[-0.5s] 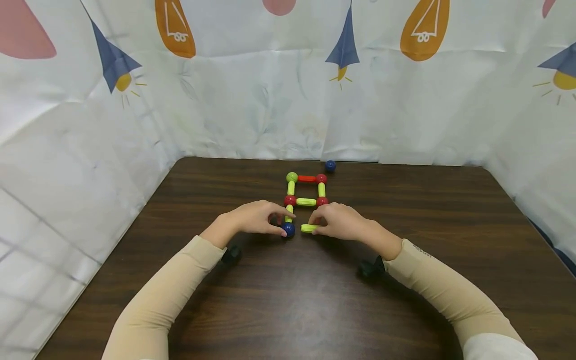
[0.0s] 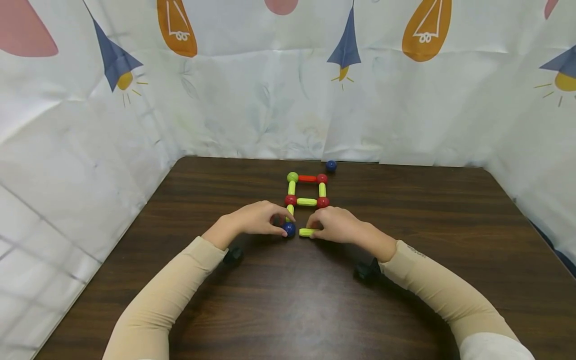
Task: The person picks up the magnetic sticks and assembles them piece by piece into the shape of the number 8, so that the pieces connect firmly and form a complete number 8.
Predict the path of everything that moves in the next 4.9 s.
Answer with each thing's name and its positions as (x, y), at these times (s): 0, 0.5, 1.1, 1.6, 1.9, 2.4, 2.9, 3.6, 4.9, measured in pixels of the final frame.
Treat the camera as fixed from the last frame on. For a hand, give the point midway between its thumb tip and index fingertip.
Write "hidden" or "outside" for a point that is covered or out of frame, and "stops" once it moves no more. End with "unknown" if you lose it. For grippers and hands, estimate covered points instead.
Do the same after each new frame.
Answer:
blue magnetic ball: (331, 166) (331, 166) (331, 166) (331, 166) (331, 166) (331, 166) (331, 166) (333, 166) (328, 216)
left hand: (282, 231) (281, 232) (281, 231) (281, 232) (281, 231) (287, 229) (297, 233) stops
right hand: (301, 237) (298, 237) (297, 236) (301, 237) (305, 232) (326, 189) (330, 164) (323, 165) (321, 220)

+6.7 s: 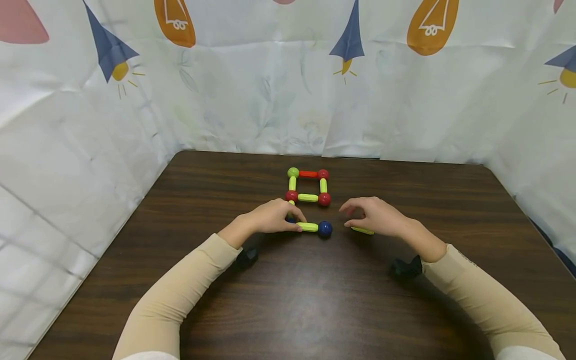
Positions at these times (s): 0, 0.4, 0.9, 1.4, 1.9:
yellow-green magnetic stick: (363, 229) (363, 228) (362, 226) (353, 217) (336, 206)
right hand: (336, 221) (349, 226) (353, 230) (343, 217) (329, 204)

